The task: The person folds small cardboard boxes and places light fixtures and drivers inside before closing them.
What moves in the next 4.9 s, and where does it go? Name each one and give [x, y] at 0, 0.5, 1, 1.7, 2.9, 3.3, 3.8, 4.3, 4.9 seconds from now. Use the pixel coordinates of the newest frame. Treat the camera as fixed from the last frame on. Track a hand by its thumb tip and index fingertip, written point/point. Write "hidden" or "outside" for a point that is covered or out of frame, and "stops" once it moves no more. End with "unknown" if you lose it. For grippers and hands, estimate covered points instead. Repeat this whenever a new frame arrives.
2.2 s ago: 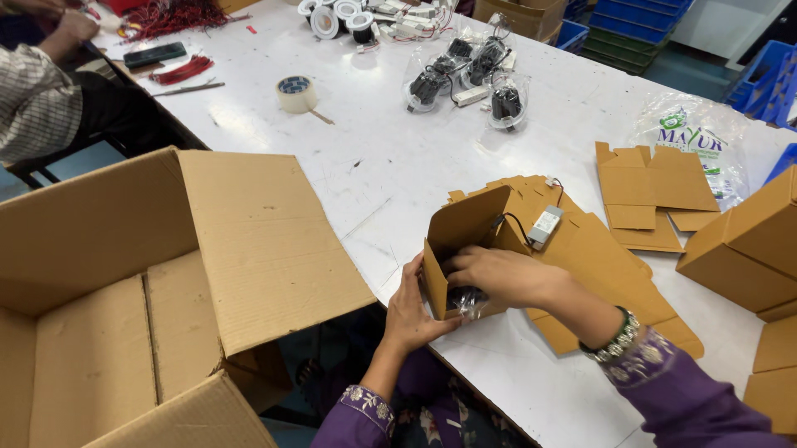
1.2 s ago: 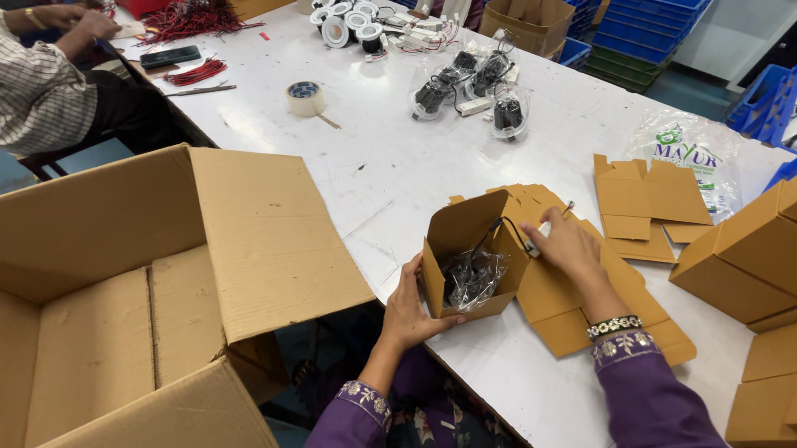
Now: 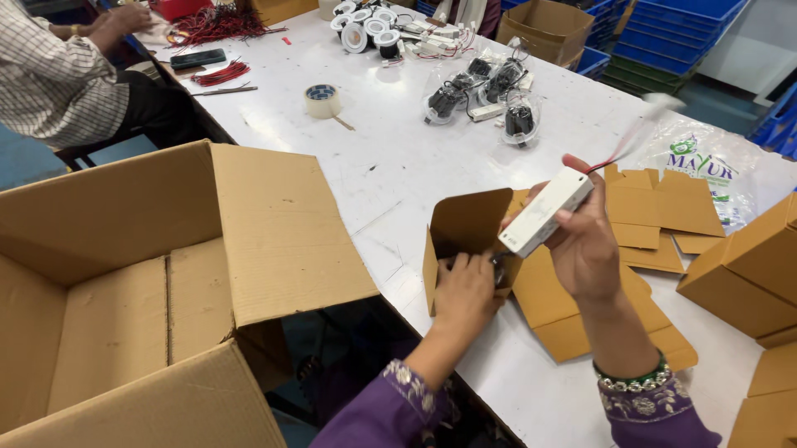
small brown cardboard box: [471, 249] [465, 253] [465, 257] [468, 252] [461, 259] [461, 259] [461, 256] [458, 263] [454, 271]
plastic-wrapped light fixture: [496, 269] [454, 268] [453, 270] [451, 275] [473, 289] [469, 292] [476, 296] [482, 300] [455, 303]
white LED driver with wires: [545, 212] [452, 227] [455, 242] [451, 260] [468, 259] [468, 259] [454, 259] [434, 261] [455, 275]
left hand: [504, 298]/[488, 255] [499, 302]/[487, 273] [496, 306]/[486, 272] [484, 308]/[482, 280] [437, 286]/[441, 286] [437, 293]/[443, 288] [474, 283]/[481, 265] [470, 287]/[476, 275] [423, 269]/[415, 248]
right hand: [557, 218]/[564, 161] [459, 243]/[426, 209] [471, 250]/[465, 232] [472, 259]/[464, 247] [509, 259]/[494, 239] [506, 262]/[489, 249] [502, 267]/[489, 250] [496, 271]/[485, 257] [495, 274]/[478, 258]

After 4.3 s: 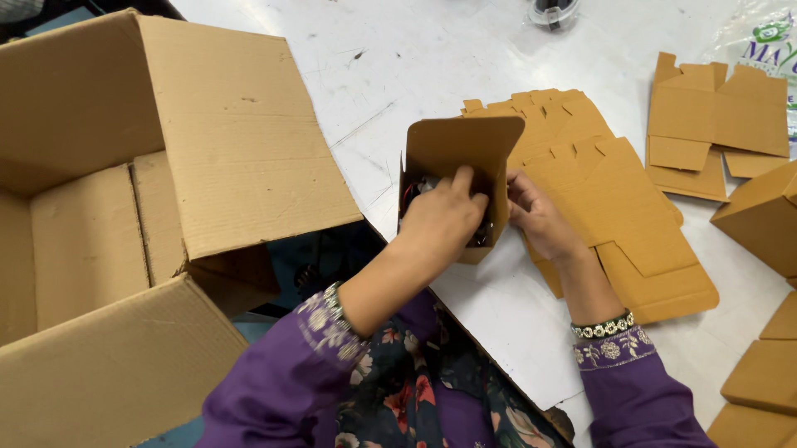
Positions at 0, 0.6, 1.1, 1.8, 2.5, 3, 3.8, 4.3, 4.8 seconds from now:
small brown cardboard box: [456, 189] [450, 198] [447, 225] [441, 233] [451, 238] [443, 249] [430, 241] [427, 237] [437, 245]
plastic-wrapped light fixture: [481, 231] [450, 234] [449, 253] [445, 260] [453, 263] hidden hidden hidden hidden
white LED driver with wires: [427, 187] [452, 202] hidden hidden hidden hidden hidden hidden hidden
left hand: [468, 219]/[476, 205] [412, 198]/[405, 169] [427, 216]/[415, 190] [420, 207]/[418, 196] [408, 220]/[421, 211] [432, 297]/[407, 238] [420, 287]/[418, 251] [425, 284]/[418, 265] [430, 308]/[412, 206]
right hand: [501, 200]/[489, 181] [499, 202]/[481, 182] [462, 214]/[467, 181] [460, 219]/[461, 194] [475, 213]/[472, 213] [470, 295]/[451, 237] [451, 273]/[444, 250] [441, 286]/[432, 255] [447, 290]/[440, 265]

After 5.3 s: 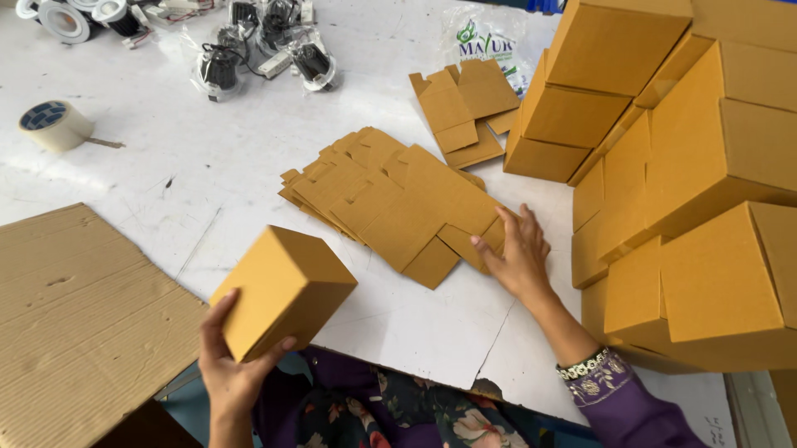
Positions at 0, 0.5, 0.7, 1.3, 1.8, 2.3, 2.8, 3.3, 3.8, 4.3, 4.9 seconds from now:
small brown cardboard box: [281, 294] [305, 298] [381, 253] [561, 175] [540, 190] stops
stack of flat cardboard box blanks: [386, 199] [326, 190] stops
small brown folding cardboard box: [426, 214] [317, 196] [317, 196] [317, 196] [317, 196] [317, 196] [320, 198] [326, 198] [327, 228] [324, 232] [326, 245]
left hand: [292, 340]/[235, 295] [321, 354]/[266, 292] [389, 308]/[352, 243] [531, 205]/[543, 164] [452, 225]/[443, 195] [254, 257]/[250, 245] [257, 240]/[243, 233] [288, 263]/[255, 251] [275, 286]/[254, 274] [275, 297]/[268, 282] [281, 299]/[286, 294]
right hand: [467, 245]/[495, 208] [423, 238]/[433, 212] [456, 316]/[459, 303] [496, 363]/[499, 362] [463, 338]/[462, 332] [350, 245]/[352, 221] [347, 226]/[358, 179] [361, 177]/[364, 152] [334, 217]/[313, 179] [333, 217]/[317, 192] [334, 232]/[320, 199]

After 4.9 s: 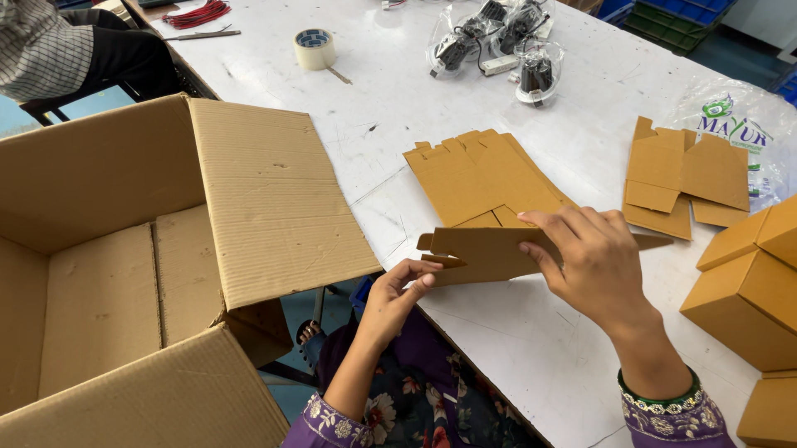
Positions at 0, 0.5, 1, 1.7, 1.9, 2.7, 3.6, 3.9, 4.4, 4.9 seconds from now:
small brown folding cardboard box: [501, 254] [492, 259] [475, 262] [484, 243] [484, 252] [489, 274] [476, 288] [478, 294] [479, 302] [480, 319]
left hand: [433, 278]/[435, 275] [441, 305]/[447, 293] [434, 296]/[433, 284] [486, 306]/[488, 247] [496, 317]/[497, 261] [474, 331]/[468, 264] [429, 261]/[443, 253] [458, 291]/[452, 263] [449, 298]/[448, 258] [478, 323]/[456, 277]
right hand: [521, 248]/[526, 214] [504, 296]/[521, 204] [488, 324]/[491, 222] [493, 313]/[525, 212] [490, 318]/[513, 233] [497, 330]/[521, 233] [500, 341]/[493, 282] [505, 348]/[494, 294] [504, 353]/[526, 257] [508, 362]/[494, 314]

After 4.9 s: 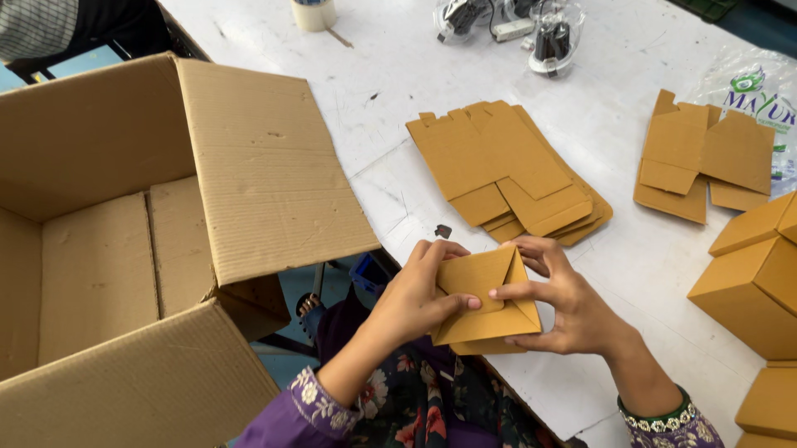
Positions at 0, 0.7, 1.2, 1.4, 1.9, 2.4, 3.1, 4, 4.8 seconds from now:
small brown folding cardboard box: [483, 299] [509, 293] [440, 216] [441, 219] [451, 234] [480, 291] [500, 265] [489, 255] [494, 213]
plastic-wrapped light fixture: [552, 42] [552, 42] [552, 42] [552, 42] [552, 42] [552, 42] [552, 42] [547, 21] [610, 110]
left hand: [480, 303]/[460, 255] [487, 351]/[477, 252] [457, 289]/[440, 254] [457, 295]/[445, 276] [392, 263]/[361, 219] [460, 249]/[442, 190] [466, 279]/[450, 222] [428, 264]/[430, 260] [472, 270]/[437, 201]
right hand: [509, 342]/[497, 294] [532, 336]/[572, 235] [485, 277]/[530, 213] [529, 244]/[537, 209] [518, 251]/[513, 245] [565, 257]/[548, 265] [524, 194]/[518, 185] [533, 61]/[555, 9] [599, 131]/[607, 100]

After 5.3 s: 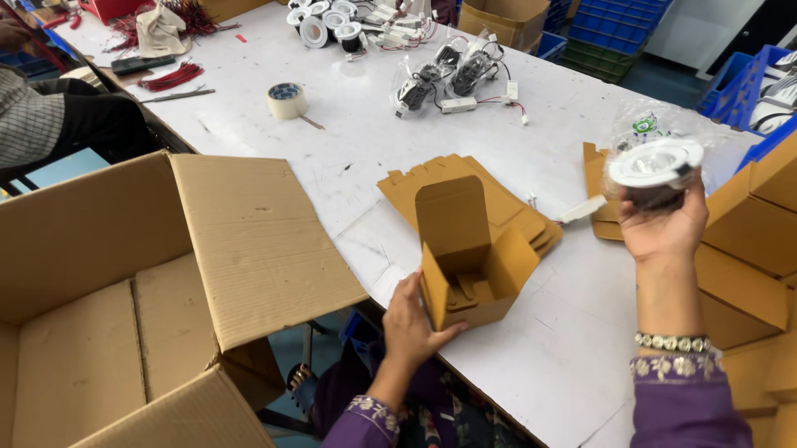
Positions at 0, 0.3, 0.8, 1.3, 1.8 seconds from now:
plastic-wrapped light fixture: [655, 174] [582, 221] [477, 281] [471, 287] [476, 281]
white LED driver with wires: [582, 209] [573, 227] [552, 270] stops
right hand: [699, 168]/[673, 156] [563, 250]/[621, 211] [469, 308]/[458, 266] [467, 310]/[454, 267] [567, 273]/[558, 268]

